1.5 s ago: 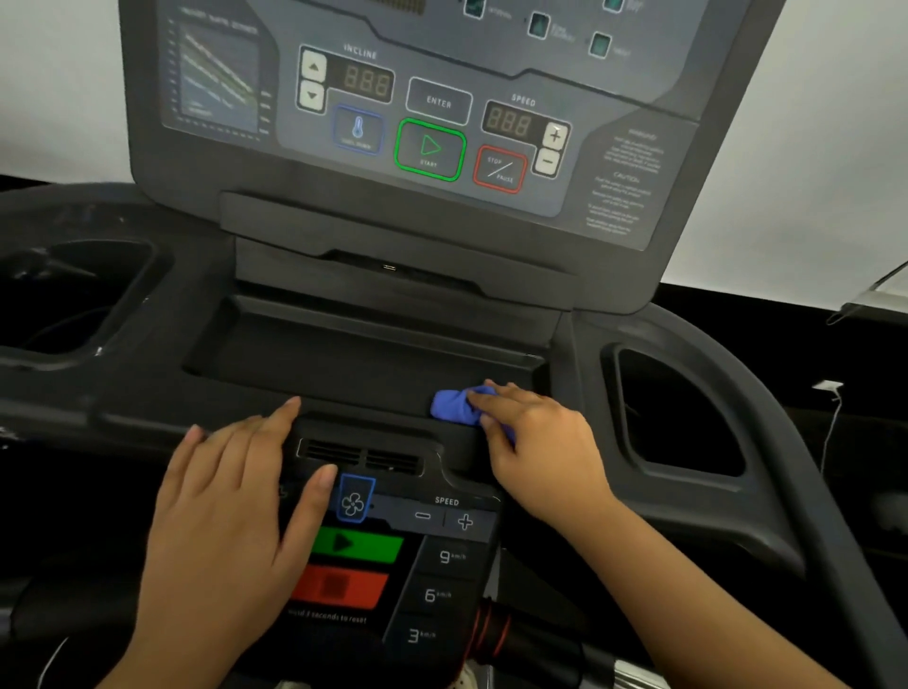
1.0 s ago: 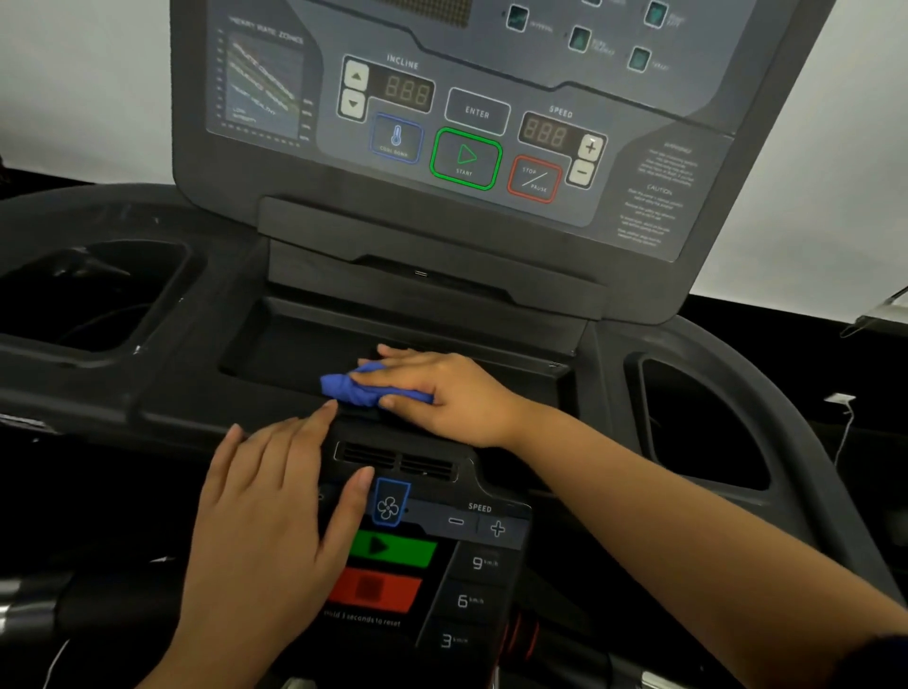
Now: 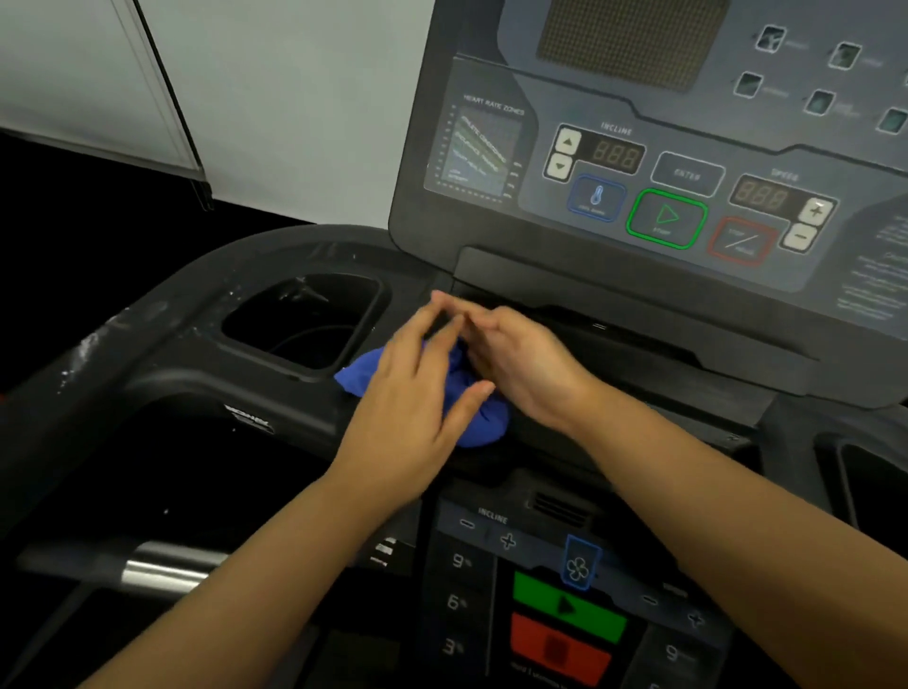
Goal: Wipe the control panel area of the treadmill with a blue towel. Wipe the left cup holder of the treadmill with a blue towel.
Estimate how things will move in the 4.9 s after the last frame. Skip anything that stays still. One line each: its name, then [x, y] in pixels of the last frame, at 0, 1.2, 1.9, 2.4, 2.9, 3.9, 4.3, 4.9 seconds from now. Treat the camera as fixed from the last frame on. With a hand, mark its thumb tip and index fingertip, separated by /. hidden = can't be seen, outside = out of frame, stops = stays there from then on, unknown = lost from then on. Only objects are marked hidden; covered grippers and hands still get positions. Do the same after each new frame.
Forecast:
blue towel: [451, 392] [382, 331] [366, 276] [378, 274] [314, 372] [402, 269] [340, 264] [266, 358]
left hand: [489, 382]/[462, 316] [382, 345]/[400, 308] [448, 256]/[448, 235] [444, 290]/[443, 283] [350, 421]/[388, 362] [399, 269]/[412, 239] [393, 293]/[381, 296] [292, 407]/[311, 391]
right hand: [465, 325]/[432, 306] [426, 542]/[413, 481] [409, 460]/[410, 434] [419, 450]/[418, 427] [412, 453]/[417, 430] [419, 446]/[414, 436] [415, 456]/[411, 445] [414, 462]/[410, 452]

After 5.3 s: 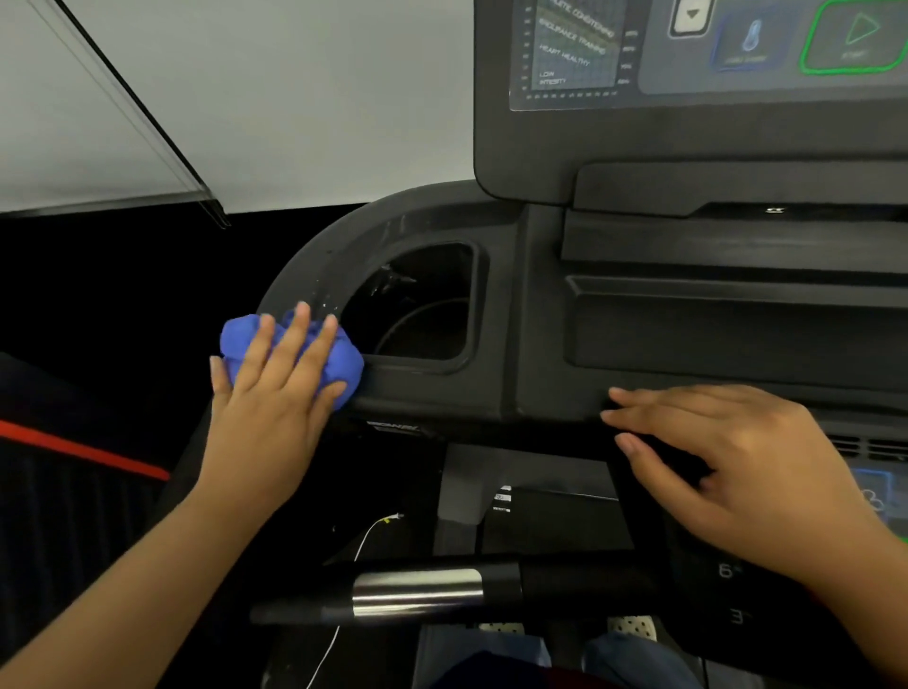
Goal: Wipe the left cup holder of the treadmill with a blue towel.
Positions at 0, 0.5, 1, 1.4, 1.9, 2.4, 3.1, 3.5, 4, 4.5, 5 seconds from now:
blue towel: [291, 355] [378, 234] [465, 165] [426, 204] [317, 317] [401, 371] [506, 225] [408, 194] [448, 253] [428, 275] [384, 286]
left hand: [343, 380]/[324, 325] [399, 254]/[380, 192] [522, 218]/[523, 202] [424, 232]/[446, 208] [325, 354]/[353, 321] [413, 415]/[446, 359] [496, 215]/[494, 195] [397, 193]/[406, 175] [428, 293]/[461, 282] [374, 325]/[417, 304] [405, 340]/[407, 329]
right hand: [628, 441]/[605, 426] [625, 445]/[600, 428] [628, 438]/[601, 429] [634, 438]/[607, 435] [627, 441]/[598, 422] [616, 445]/[596, 403] stops

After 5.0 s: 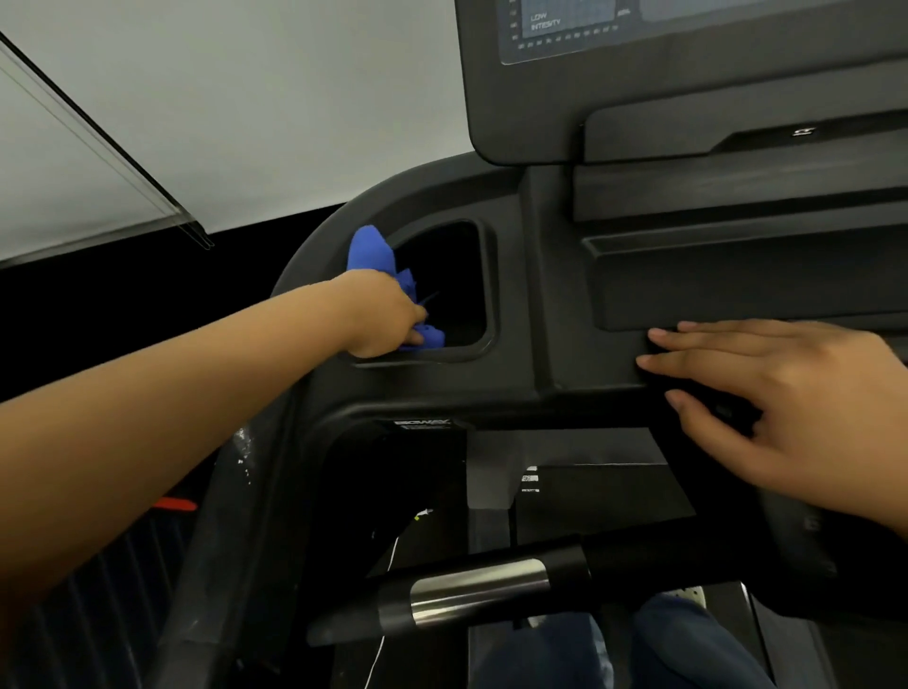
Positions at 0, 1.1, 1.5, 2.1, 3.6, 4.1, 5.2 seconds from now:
blue towel: [389, 278] [449, 265] [472, 260] [489, 243] [413, 261] [432, 296] [346, 348]
right hand: [679, 396]/[643, 366] [688, 396]/[652, 389] [688, 402]/[651, 397] [693, 407]/[654, 402] [694, 419]/[655, 415] [698, 414]/[659, 411] [676, 404]/[635, 350]

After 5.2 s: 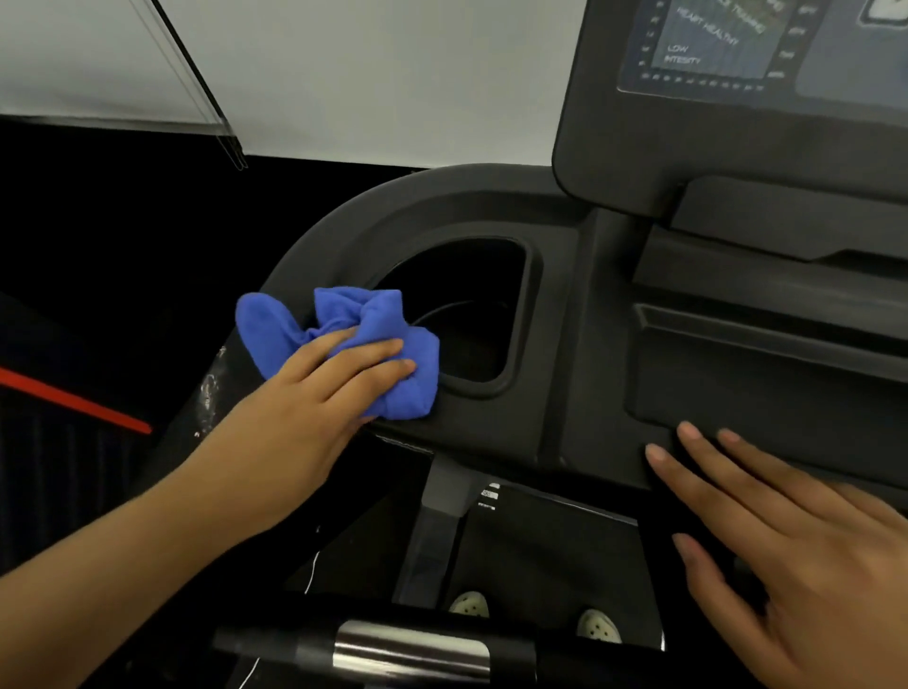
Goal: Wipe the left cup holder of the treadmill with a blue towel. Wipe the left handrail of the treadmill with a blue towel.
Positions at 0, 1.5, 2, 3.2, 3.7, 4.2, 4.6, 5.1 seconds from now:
blue towel: [348, 344] [470, 358] [410, 350] [265, 409] [537, 456] [567, 443] [363, 414] [355, 436]
left hand: [358, 414]/[398, 367] [458, 358]/[462, 376] [406, 352]/[416, 362] [285, 445]/[180, 325] [358, 536]/[360, 524] [363, 569]/[342, 622] [349, 570]/[344, 614] [331, 564]/[344, 605]
right hand: [690, 533]/[660, 450] [555, 488]/[573, 373] [553, 496]/[570, 377] [345, 439]/[274, 366] [619, 454]/[496, 415] [599, 512]/[507, 482] [405, 452]/[353, 442] [369, 450]/[333, 426]

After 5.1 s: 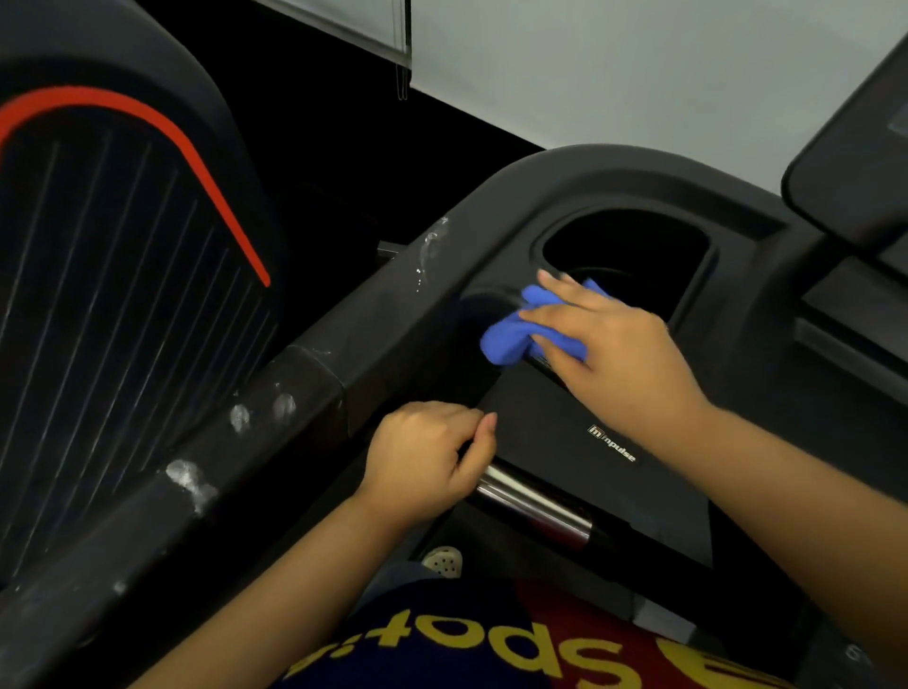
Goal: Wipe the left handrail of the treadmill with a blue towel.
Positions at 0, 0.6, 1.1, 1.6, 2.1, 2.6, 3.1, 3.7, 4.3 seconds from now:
blue towel: [536, 324] [616, 529] [534, 526] [426, 451] [468, 492] [512, 495] [439, 479] [628, 120] [695, 197]
left hand: [488, 408]/[470, 450] [480, 400]/[489, 423] [453, 375]/[488, 394] [407, 323]/[455, 330] [541, 402]/[541, 327] [536, 564]/[578, 445] [453, 504]/[494, 444] [650, 145]/[659, 88] [704, 200]/[713, 189]
right hand: [543, 338]/[520, 309] [670, 569]/[610, 468] [540, 573]/[484, 505] [422, 482]/[373, 444] [434, 493]/[419, 397] [510, 547]/[528, 446] [527, 548]/[550, 494] [555, 461]/[552, 481] [563, 449]/[565, 491]

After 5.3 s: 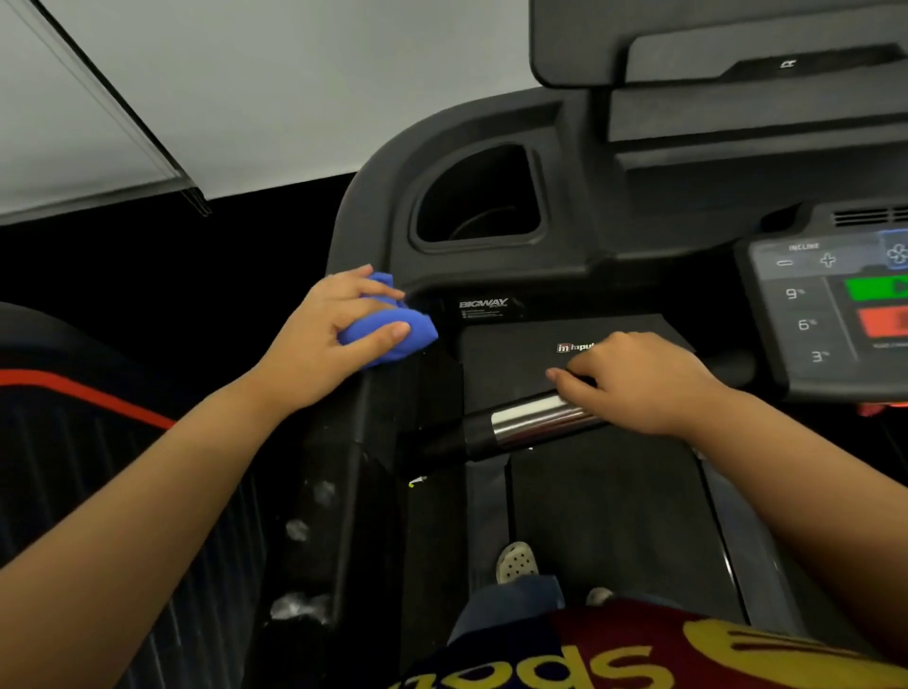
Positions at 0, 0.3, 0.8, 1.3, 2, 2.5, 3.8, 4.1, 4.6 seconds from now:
blue towel: [383, 325] [383, 410] [396, 370] [404, 328] [356, 509] [345, 552] [357, 559] [319, 626] outside
left hand: [403, 322]/[407, 310] [412, 421]/[416, 400] [425, 376]/[416, 359] [453, 363]/[434, 349] [463, 542]/[426, 463] [431, 539]/[395, 451] [392, 562]/[404, 498] [359, 655]/[374, 556] outside
right hand: [547, 366]/[598, 394] [546, 366]/[596, 397] [546, 366]/[596, 398] [551, 363]/[595, 390] [556, 365]/[593, 391] [558, 364]/[595, 387] [507, 424]/[490, 402] [305, 673]/[295, 559] outside/[309, 622]

